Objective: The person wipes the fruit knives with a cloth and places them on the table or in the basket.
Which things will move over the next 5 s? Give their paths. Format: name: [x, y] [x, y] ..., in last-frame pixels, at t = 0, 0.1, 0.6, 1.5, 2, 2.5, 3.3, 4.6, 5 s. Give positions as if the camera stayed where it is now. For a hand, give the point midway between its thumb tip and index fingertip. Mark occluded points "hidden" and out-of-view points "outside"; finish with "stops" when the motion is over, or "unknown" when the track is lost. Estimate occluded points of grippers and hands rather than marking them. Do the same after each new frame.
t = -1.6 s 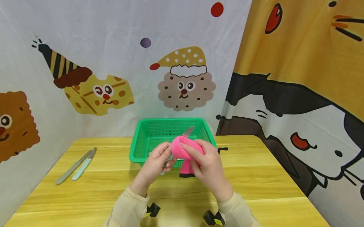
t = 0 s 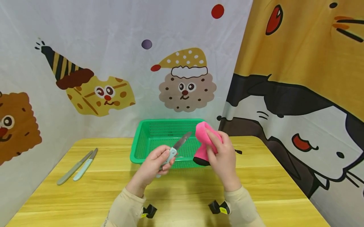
pink cloth with black trim: [205, 140] [208, 139] [214, 141] [213, 141] [195, 150] [185, 150] [199, 137] [182, 149] [182, 148]
fruit knife with pale blue handle: [174, 151] [173, 150] [172, 140] [173, 135] [173, 135] [174, 138] [176, 141] [177, 133] [180, 131]
left hand: [174, 154] [173, 153] [171, 146] [171, 136] [171, 136] [172, 142] [174, 141] [171, 139] [169, 141]
right hand: [208, 138] [211, 137] [219, 137] [216, 138] [200, 148] [185, 149] [202, 135] [184, 148] [183, 145]

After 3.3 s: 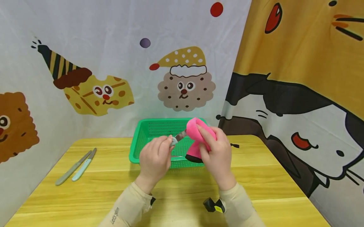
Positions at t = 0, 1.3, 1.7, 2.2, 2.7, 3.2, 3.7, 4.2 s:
pink cloth with black trim: [197, 136] [181, 148] [180, 147] [192, 136] [201, 132] [202, 132] [182, 146] [192, 141]
fruit knife with pale blue handle: [175, 140] [176, 132] [179, 131] [173, 138] [174, 138] [173, 137] [185, 129] [176, 140]
right hand: [201, 134] [183, 147] [181, 145] [194, 133] [205, 129] [206, 131] [184, 145] [195, 139]

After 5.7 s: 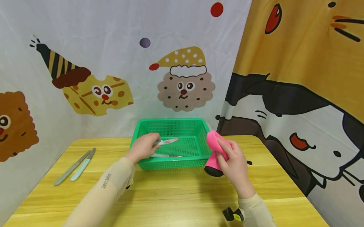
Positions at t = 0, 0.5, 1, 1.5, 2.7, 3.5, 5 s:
pink cloth with black trim: [216, 151] [216, 151] [216, 151] [215, 151] [214, 152] [214, 153] [202, 152]
fruit knife with pale blue handle: [162, 143] [162, 149] [160, 151] [159, 151] [163, 150] stops
left hand: [161, 146] [161, 151] [159, 153] [159, 154] [161, 136] [118, 145] [86, 165]
right hand: [218, 146] [218, 147] [218, 148] [218, 148] [217, 148] [217, 150] [204, 149]

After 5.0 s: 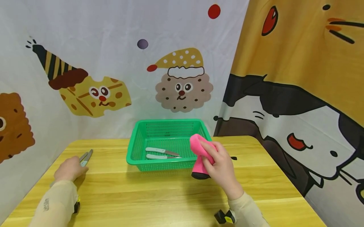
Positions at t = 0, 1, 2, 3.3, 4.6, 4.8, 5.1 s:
pink cloth with black trim: [201, 153] [186, 154] [183, 152] [180, 157] [199, 139] [200, 142] [190, 145]
fruit knife with pale blue handle: [84, 163] hidden [142, 138] [171, 160] [170, 149] stops
right hand: [202, 150] [187, 152] [185, 151] [180, 155] [201, 137] [202, 138] [193, 144]

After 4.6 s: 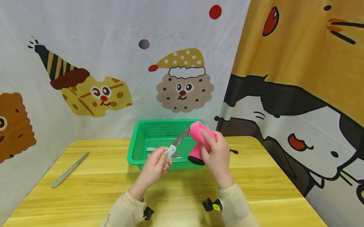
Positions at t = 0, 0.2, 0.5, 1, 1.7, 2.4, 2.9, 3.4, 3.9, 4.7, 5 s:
pink cloth with black trim: [200, 139] [201, 142] [191, 145] [179, 155] [178, 154] [194, 139] [200, 135] [185, 146] [177, 153] [179, 150] [183, 144]
fruit knife with pale blue handle: [172, 149] [171, 148] [171, 148] [167, 158] [166, 158] [172, 148] [170, 147] [168, 147] [171, 138] [167, 156] [169, 149]
right hand: [202, 137] [203, 138] [194, 144] [179, 153] [179, 151] [196, 137] [202, 133] [188, 146] [177, 152] [178, 149] [184, 142]

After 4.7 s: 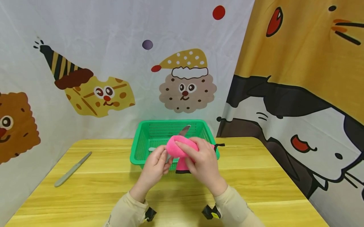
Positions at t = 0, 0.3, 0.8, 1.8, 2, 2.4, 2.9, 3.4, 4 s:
pink cloth with black trim: [181, 150] [186, 144] [195, 137] [213, 141] [213, 142] [211, 143] [203, 147] [187, 155] [192, 150]
fruit knife with pale blue handle: [169, 156] [172, 149] [175, 148] [171, 147] [170, 145] [168, 140] [169, 140] [173, 147] [177, 149]
left hand: [172, 153] [172, 153] [173, 154] [169, 152] [168, 152] [167, 144] [167, 143] [172, 148] [174, 149]
right hand: [181, 149] [187, 142] [198, 135] [216, 138] [216, 139] [214, 140] [207, 146] [189, 155] [194, 149]

